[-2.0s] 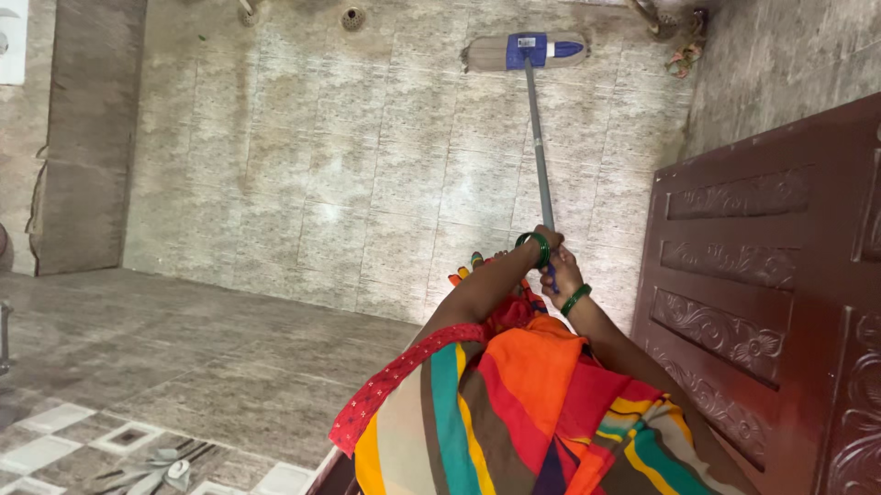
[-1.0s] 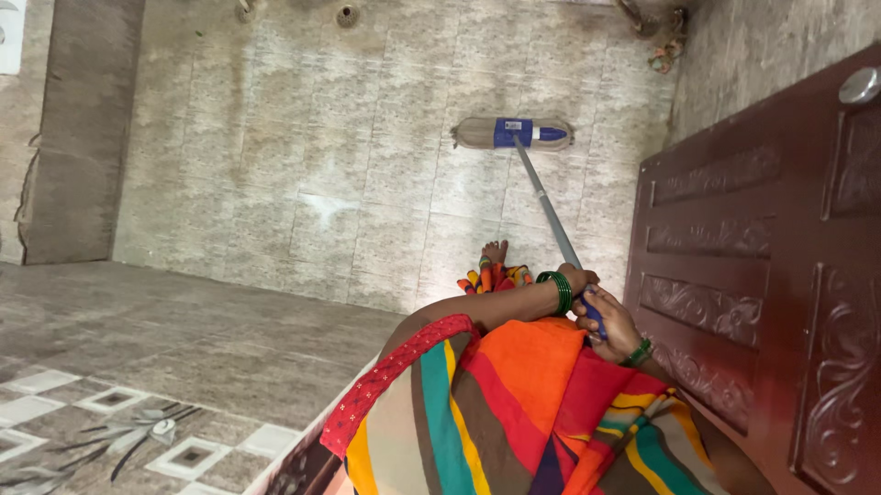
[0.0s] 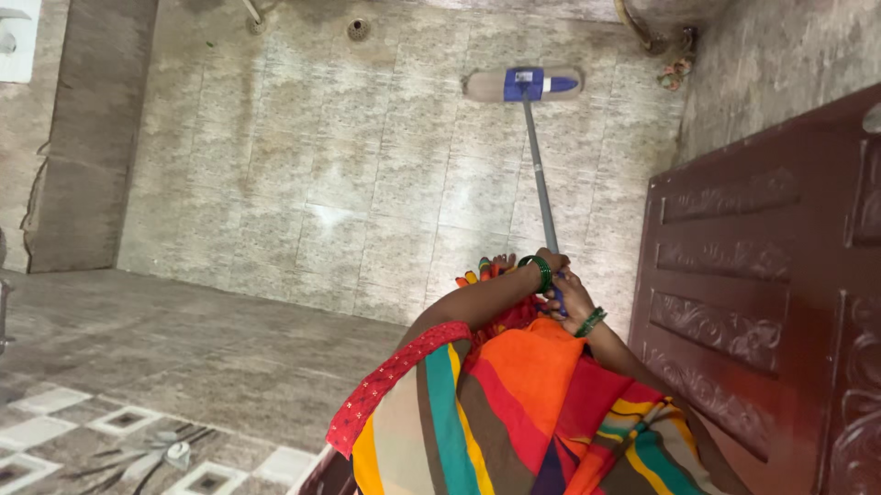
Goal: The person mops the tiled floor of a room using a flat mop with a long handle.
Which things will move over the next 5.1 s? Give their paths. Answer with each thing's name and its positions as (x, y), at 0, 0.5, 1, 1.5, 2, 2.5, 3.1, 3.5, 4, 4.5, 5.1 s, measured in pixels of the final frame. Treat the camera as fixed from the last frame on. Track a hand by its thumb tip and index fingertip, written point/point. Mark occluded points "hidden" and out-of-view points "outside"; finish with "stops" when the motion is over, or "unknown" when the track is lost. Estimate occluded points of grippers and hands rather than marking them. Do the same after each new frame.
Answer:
flat mop with blue head and long gray handle: (524, 91) (523, 174) (525, 124) (524, 59) (530, 158) (533, 147) (528, 52) (534, 122) (570, 188) (585, 85) (581, 124)
left hand: (572, 255)/(569, 264) (605, 309)/(602, 320) (597, 264)/(592, 270) (575, 204)/(573, 215) (615, 297)/(607, 312) (618, 288)/(610, 300) (577, 196)/(573, 205) (611, 279)/(606, 289) (647, 350)/(637, 360) (618, 232)/(620, 241) (616, 293)/(607, 302)
right hand: (557, 277)/(556, 272) (600, 335)/(599, 339) (588, 281)/(588, 284) (559, 218)/(561, 216) (604, 324)/(606, 327) (611, 303)/(611, 310) (560, 209)/(564, 209) (604, 299)/(603, 300) (644, 365)/(635, 381) (603, 238)/(603, 239) (604, 308)/(604, 309)

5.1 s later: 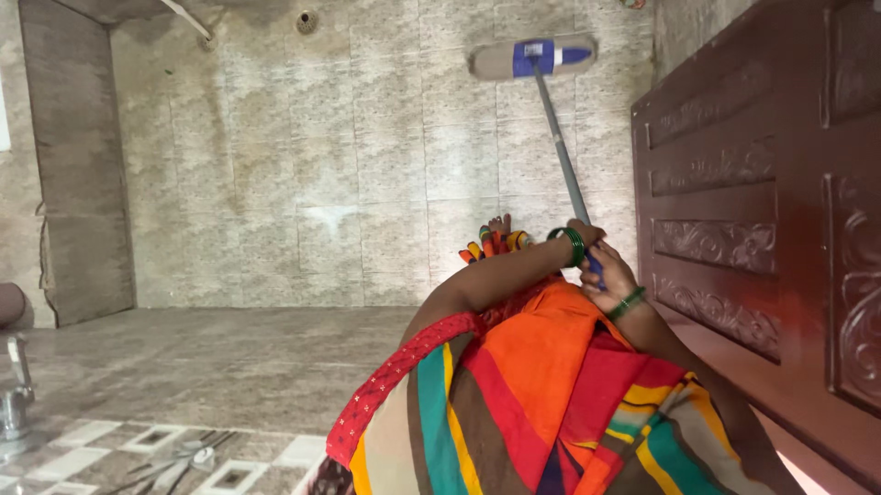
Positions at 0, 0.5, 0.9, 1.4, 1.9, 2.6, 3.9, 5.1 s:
flat mop with blue head and long gray handle: (535, 65) (539, 125) (536, 42) (533, 2) (519, 124) (509, 26) (507, 96) (476, 97)
left hand: (606, 230)/(600, 241) (623, 263)/(618, 274) (605, 187)/(603, 196) (582, 174)/(577, 183) (624, 269)/(619, 275) (592, 166)/(591, 176) (606, 245)/(599, 255) (619, 208)/(626, 214)
right hand: (593, 246)/(593, 247) (614, 282)/(612, 285) (589, 197)/(590, 200) (561, 190)/(560, 187) (618, 290)/(610, 285) (578, 182)/(580, 180) (597, 263)/(592, 264) (623, 239)/(615, 226)

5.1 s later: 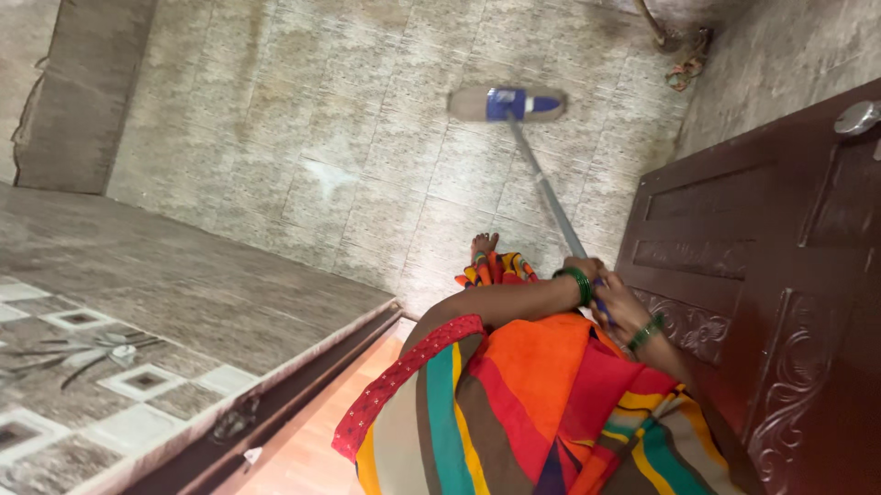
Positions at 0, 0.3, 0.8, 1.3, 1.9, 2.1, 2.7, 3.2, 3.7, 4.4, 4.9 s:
flat mop with blue head and long gray handle: (508, 110) (490, 138) (469, 64) (446, 20) (442, 151) (441, 138) (373, 41) (384, 80) (418, 174) (325, 117) (323, 122)
left hand: (601, 259)/(606, 267) (590, 273)/(602, 276) (576, 199)/(573, 212) (527, 158)/(526, 170) (591, 229)/(596, 241) (587, 219)/(595, 232) (495, 112)/(500, 123) (517, 170)/(524, 181) (575, 192)/(588, 198) (466, 140)/(479, 148) (468, 173)/(478, 183)
right hand: (595, 287)/(593, 273) (594, 300)/(587, 287) (566, 217)/(565, 212) (513, 179)/(516, 168) (603, 255)/(593, 240) (595, 244)/(586, 233) (488, 139)/(489, 133) (517, 198)/(510, 185) (592, 221)/(577, 211) (472, 171)/(466, 162) (476, 204)/(470, 194)

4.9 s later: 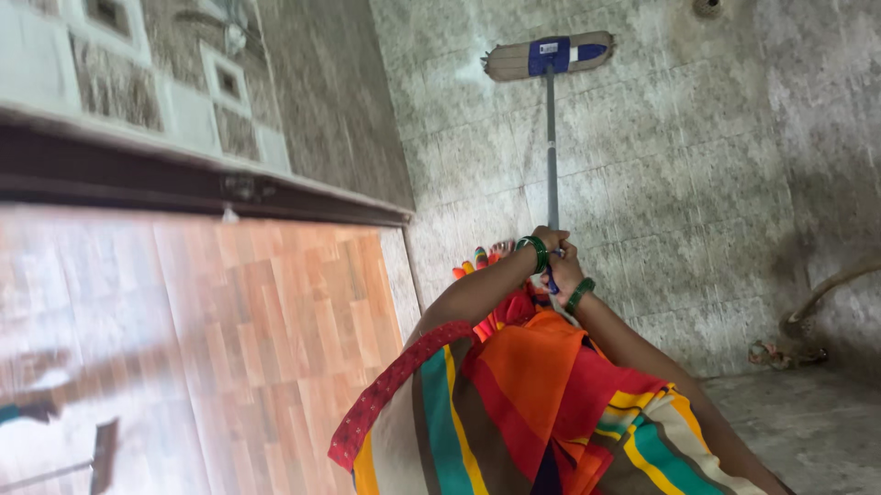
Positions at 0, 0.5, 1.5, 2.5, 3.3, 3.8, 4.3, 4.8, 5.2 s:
flat mop with blue head and long gray handle: (549, 62) (526, 175) (496, 35) (495, 173) (460, 55) (482, 153) (481, 155) (453, 58) (455, 73)
left hand: (574, 229)/(568, 242) (622, 307)/(624, 318) (555, 183)/(554, 201) (607, 293)/(608, 305) (530, 194)/(535, 207) (590, 275)/(598, 279) (590, 272)/(592, 284) (537, 181)/(539, 195) (542, 217)/(540, 230)
right hand: (549, 254)/(555, 242) (612, 339)/(605, 326) (536, 208)/(539, 199) (599, 333)/(595, 313) (514, 226)/(521, 210) (587, 316)/(582, 291) (583, 308)/(575, 292) (518, 212)/(517, 201) (523, 251)/(524, 239)

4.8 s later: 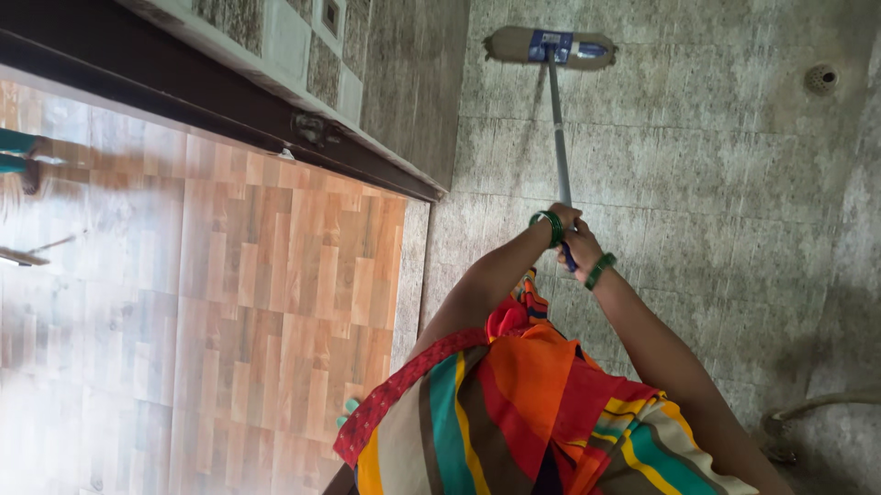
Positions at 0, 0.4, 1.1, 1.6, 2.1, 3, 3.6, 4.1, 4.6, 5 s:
flat mop with blue head and long gray handle: (551, 52) (547, 69) (538, 190) (539, 96) (537, 57) (549, 170) (555, 44) (539, 147) (533, 199) (535, 126)
left hand: (589, 207)/(585, 220) (581, 244)/(573, 255) (617, 334)/(615, 346) (614, 238)/(616, 249) (569, 247)/(566, 253) (610, 357)/(623, 347) (566, 231)/(575, 225) (594, 339)/(599, 330) (613, 394)/(624, 375) (591, 299)/(600, 289)
right hand: (560, 231)/(561, 219) (550, 271)/(554, 259) (601, 363)/(598, 355) (593, 258)/(593, 250) (564, 250)/(567, 233) (605, 352)/(608, 354) (560, 227)/(566, 228) (597, 340)/(598, 333) (614, 382)/(613, 383) (584, 300)/(589, 299)

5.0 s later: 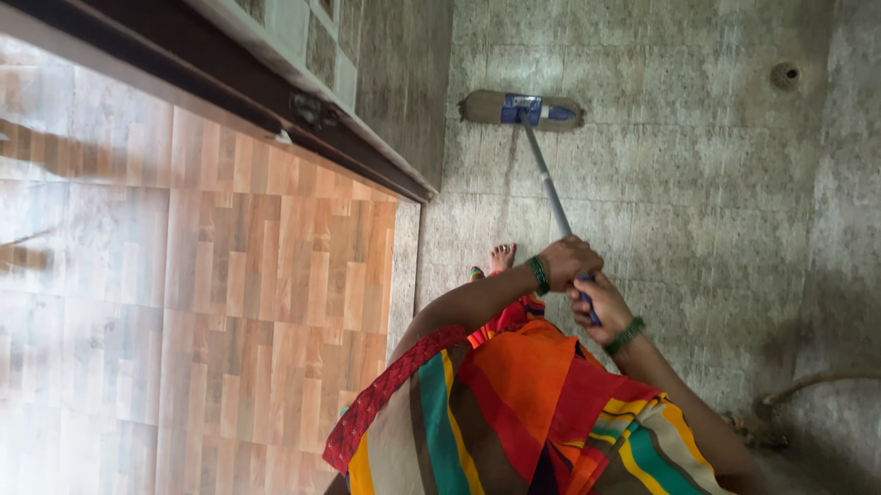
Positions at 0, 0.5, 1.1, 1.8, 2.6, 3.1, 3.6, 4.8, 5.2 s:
flat mop with blue head and long gray handle: (523, 114) (522, 62) (540, 186) (549, 50) (547, 148) (549, 145) (529, 32) (538, 115) (522, 17)
left hand: (584, 282)/(592, 272) (559, 245)/(566, 240) (610, 383)/(618, 367) (566, 223)/(580, 210) (646, 323)/(652, 309) (653, 313)/(662, 299) (576, 203)/(591, 187) (637, 277)/(641, 267) (582, 178)/(590, 169)
right hand: (578, 281)/(582, 279) (551, 249)/(556, 245) (608, 366)/(612, 371) (561, 219)/(568, 218) (647, 325)/(649, 319) (650, 309)/(654, 310) (572, 194)/(581, 191) (634, 273)/(638, 273) (576, 174)/(580, 172)

